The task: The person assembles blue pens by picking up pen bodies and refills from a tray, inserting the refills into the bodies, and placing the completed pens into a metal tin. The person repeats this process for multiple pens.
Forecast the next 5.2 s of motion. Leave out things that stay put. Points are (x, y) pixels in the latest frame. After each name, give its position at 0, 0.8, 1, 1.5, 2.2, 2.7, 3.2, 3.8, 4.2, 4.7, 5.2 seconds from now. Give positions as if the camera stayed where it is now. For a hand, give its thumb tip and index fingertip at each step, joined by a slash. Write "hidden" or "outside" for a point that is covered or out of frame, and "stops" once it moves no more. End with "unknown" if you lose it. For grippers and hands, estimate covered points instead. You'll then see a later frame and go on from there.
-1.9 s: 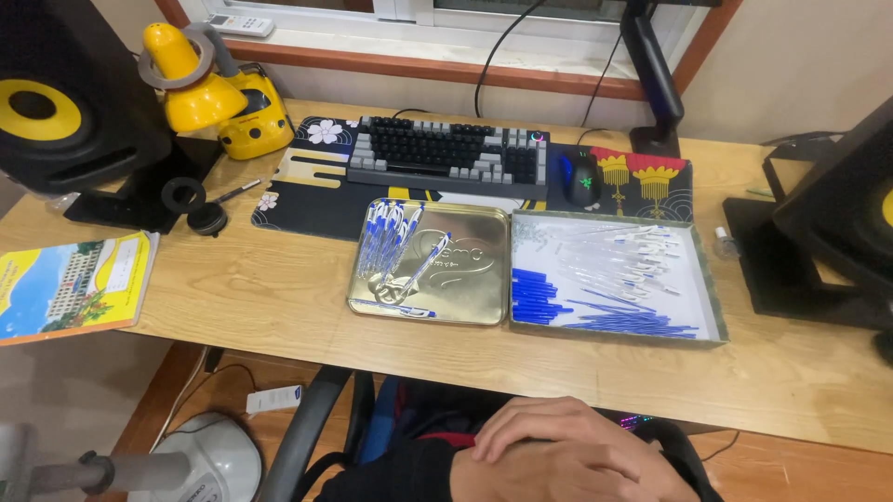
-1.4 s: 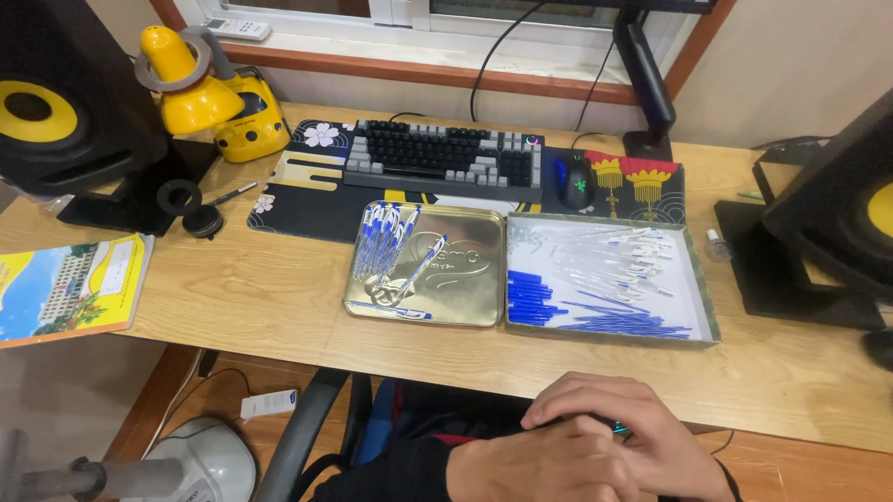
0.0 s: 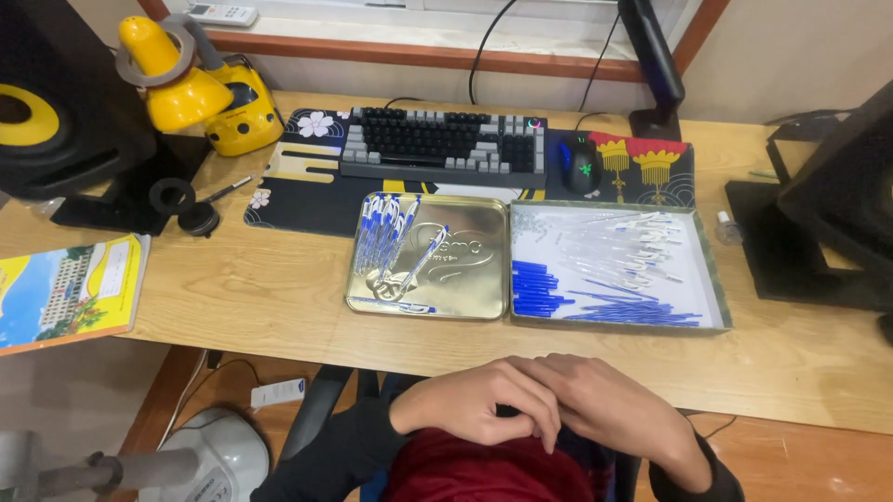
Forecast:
blue and white pen: (426, 257) (426, 257) (426, 257) (426, 257) (426, 257) (426, 257) (426, 257) (431, 248) (463, 253) (539, 225) (541, 232)
left hand: (542, 424)/(552, 454) (492, 372)/(516, 391) (483, 355)/(507, 368) (489, 349)/(508, 363) (495, 349)/(518, 345) (466, 315)/(487, 311) (447, 292)/(467, 294) (430, 265)/(432, 253) (457, 268)/(468, 252) (528, 228)/(543, 217) (536, 243)/(553, 226)
right hand: (533, 407)/(525, 399) (524, 401)/(498, 355) (520, 417)/(486, 371) (526, 410)/(492, 364) (568, 374)/(573, 289) (621, 297)/(592, 322) (665, 316)/(640, 350) (624, 306)/(610, 335) (550, 317)/(538, 320) (538, 283)/(545, 295) (533, 286)/(549, 299)

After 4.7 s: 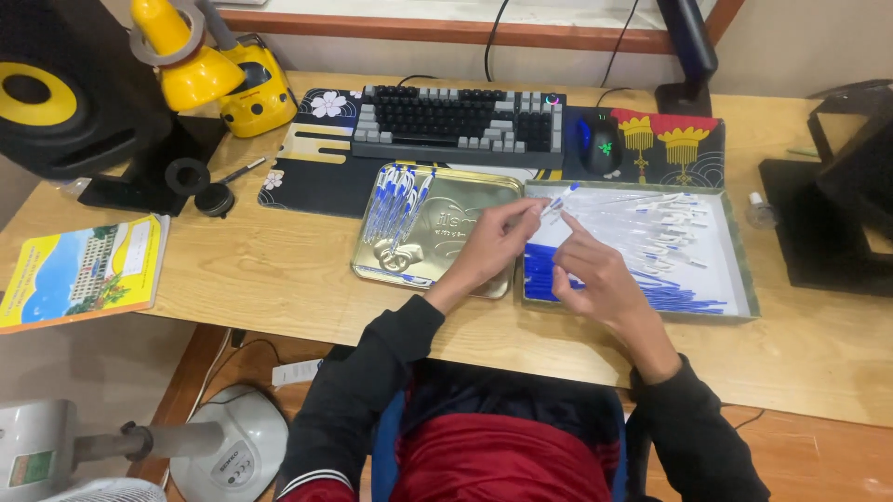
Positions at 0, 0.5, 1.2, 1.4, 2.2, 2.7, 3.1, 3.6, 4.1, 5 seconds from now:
blue and white pen: (550, 206) (553, 213) (545, 217) (547, 219) (540, 243) (515, 230) (511, 228) (530, 243) (532, 236) (521, 212)
blue pen cap: hidden hidden hidden hidden hidden (573, 229) (551, 258) hidden hidden hidden
left hand: (538, 209)/(554, 197) (547, 224)/(565, 207) (540, 236)/(555, 200) (540, 239)/(557, 202) (530, 247)/(541, 247) (527, 236)/(512, 250) (523, 230)/(506, 245) (540, 249)/(529, 245) (527, 237)/(532, 229) (506, 213)/(516, 208)
right hand: (547, 266)/(554, 279) (543, 270)/(560, 284) (532, 271)/(551, 288) (532, 276)/(552, 290) (562, 248)/(550, 239) (598, 237)/(585, 230) (560, 264)/(551, 259) (556, 262)/(550, 226) (558, 252)/(552, 241) (582, 237)/(574, 224)

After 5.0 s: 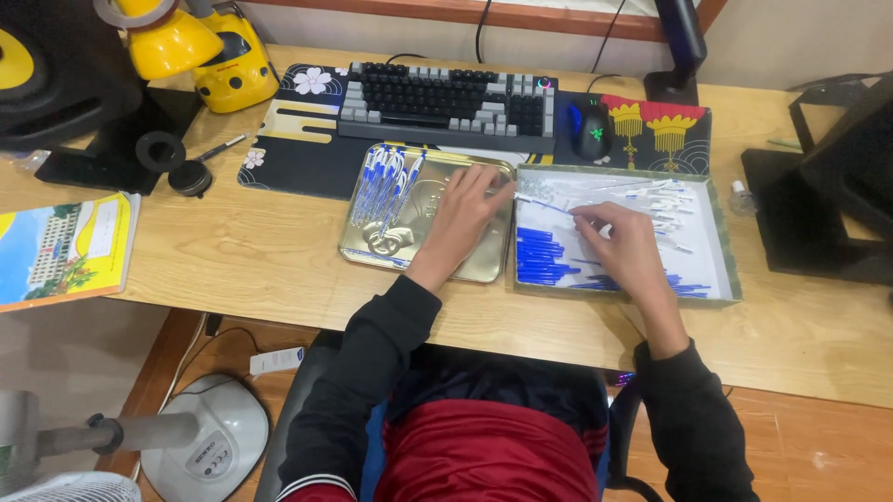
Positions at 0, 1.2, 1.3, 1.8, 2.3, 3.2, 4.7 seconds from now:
blue and white pen: (516, 197) (511, 175) (511, 175) (497, 165) (518, 175) (623, 204) hidden
blue ink refill: (555, 208) (566, 197) (569, 198) (586, 202) (613, 249) hidden hidden
left hand: (500, 198)/(511, 192) (503, 183)/(509, 176) (503, 183)/(510, 176) (488, 177)/(500, 165) (497, 194)/(528, 180) (482, 190)/(492, 160) (539, 213)/(549, 185)
right hand: (576, 222)/(569, 210) (594, 214)/(592, 206) (594, 213)/(592, 205) (614, 214)/(609, 204) (643, 252)/(644, 244) (637, 210)/(634, 203) (552, 241)/(542, 235)

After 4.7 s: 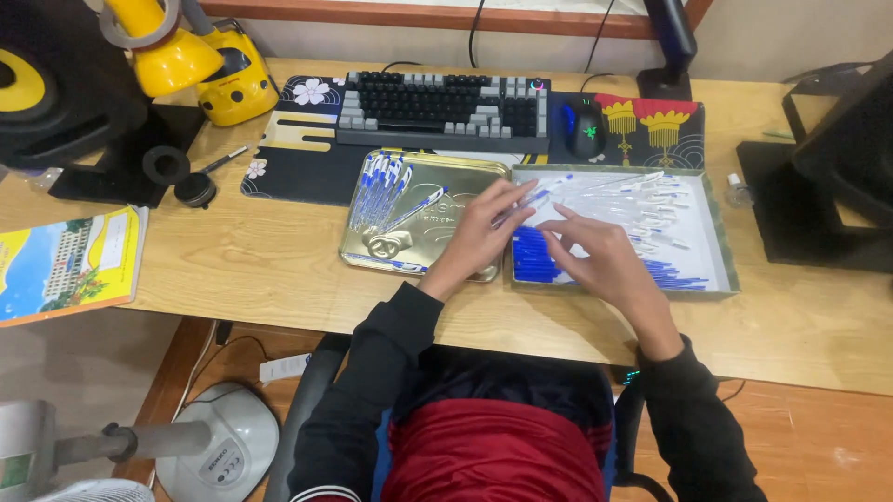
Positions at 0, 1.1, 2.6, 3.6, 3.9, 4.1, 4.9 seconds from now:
blue and white pen: (530, 201) (532, 200) (533, 204) (538, 223) (533, 223) (526, 219) (508, 208)
blue pen cap: hidden hidden hidden hidden hidden (570, 214) (532, 252)
left hand: (532, 212)/(540, 184) (530, 213)/(541, 191) (528, 220)/(540, 211) (532, 231)/(548, 220) (528, 228)/(540, 232) (521, 224)/(529, 233) (511, 211)/(517, 223)
right hand: (544, 239)/(535, 234) (525, 244)/(513, 237) (523, 250)/(526, 253) (579, 221)/(567, 215) (579, 224)/(569, 218) (590, 220)/(581, 212) (541, 259)/(536, 254)

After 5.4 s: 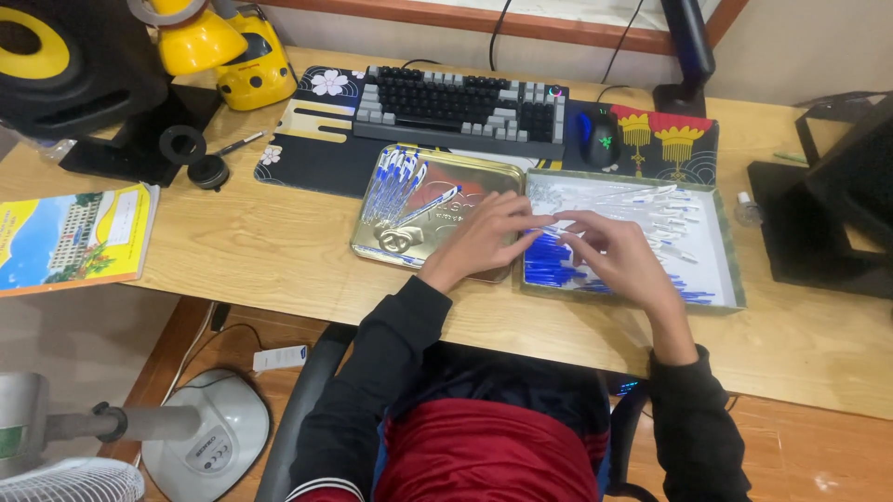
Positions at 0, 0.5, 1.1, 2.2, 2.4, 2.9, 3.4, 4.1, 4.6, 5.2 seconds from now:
blue and white pen: (546, 227) (537, 225) (534, 213) (517, 187) (517, 184) (514, 179) (565, 236) (615, 214) hidden hidden
blue and white pen: (428, 206) (428, 206) (428, 206) (428, 206) (428, 206) (428, 206) (428, 206) (428, 206) (447, 194) (481, 177)
blue ink refill: hidden hidden (562, 227) (580, 205) (589, 198) (635, 269) hidden hidden hidden hidden
left hand: (539, 234)/(552, 224) (521, 223)/(545, 223) (509, 212)/(542, 208) (497, 198)/(516, 187) (493, 196)/(511, 184) (472, 197)/(510, 171) (530, 235)/(563, 225) (490, 203)/(501, 184) (451, 205)/(448, 196) (483, 183)/(489, 162)
right hand: (564, 243)/(553, 215) (568, 245)/(559, 229) (578, 238)/(571, 233) (604, 222)/(602, 219) (618, 219)/(614, 214) (680, 286)/(667, 279) (629, 250)/(621, 225) (633, 233)/(630, 221) (654, 237)/(658, 227) (655, 225)/(657, 218)

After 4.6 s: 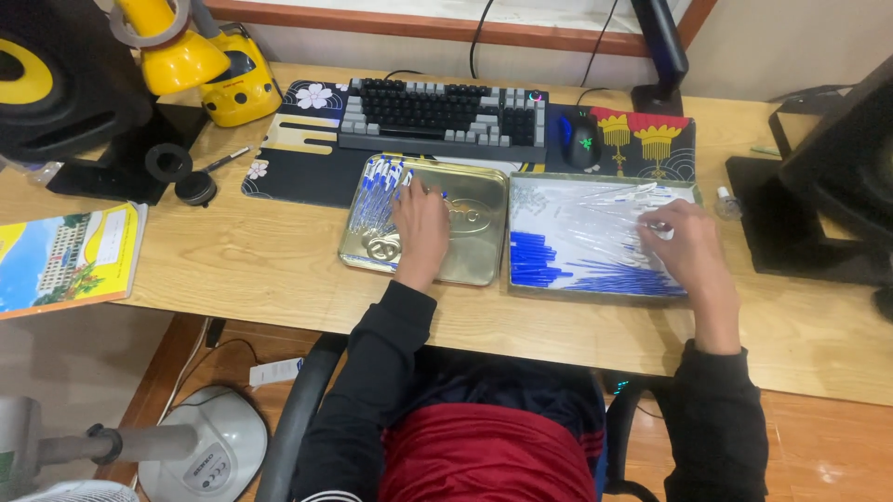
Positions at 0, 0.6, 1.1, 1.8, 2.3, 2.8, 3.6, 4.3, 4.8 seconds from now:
blue and white pen: (433, 199) (462, 181) (532, 233) (536, 224) (525, 208) (529, 216) (527, 223) (523, 228) (511, 214)
left hand: (438, 211)/(435, 201) (466, 187)/(472, 167) (525, 236)/(540, 193) (525, 234)/(537, 226) (517, 221)/(528, 205) (524, 230)/(536, 217) (530, 242)/(541, 225) (522, 230)/(534, 227) (505, 212)/(513, 216)
right hand: (637, 233)/(640, 224) (636, 221)/(638, 214) (544, 246)/(534, 235) (575, 228)/(567, 217) (526, 256)/(517, 253) (520, 257)/(514, 256) (525, 259)/(529, 270) (573, 234)/(566, 228) (589, 235)/(585, 219)

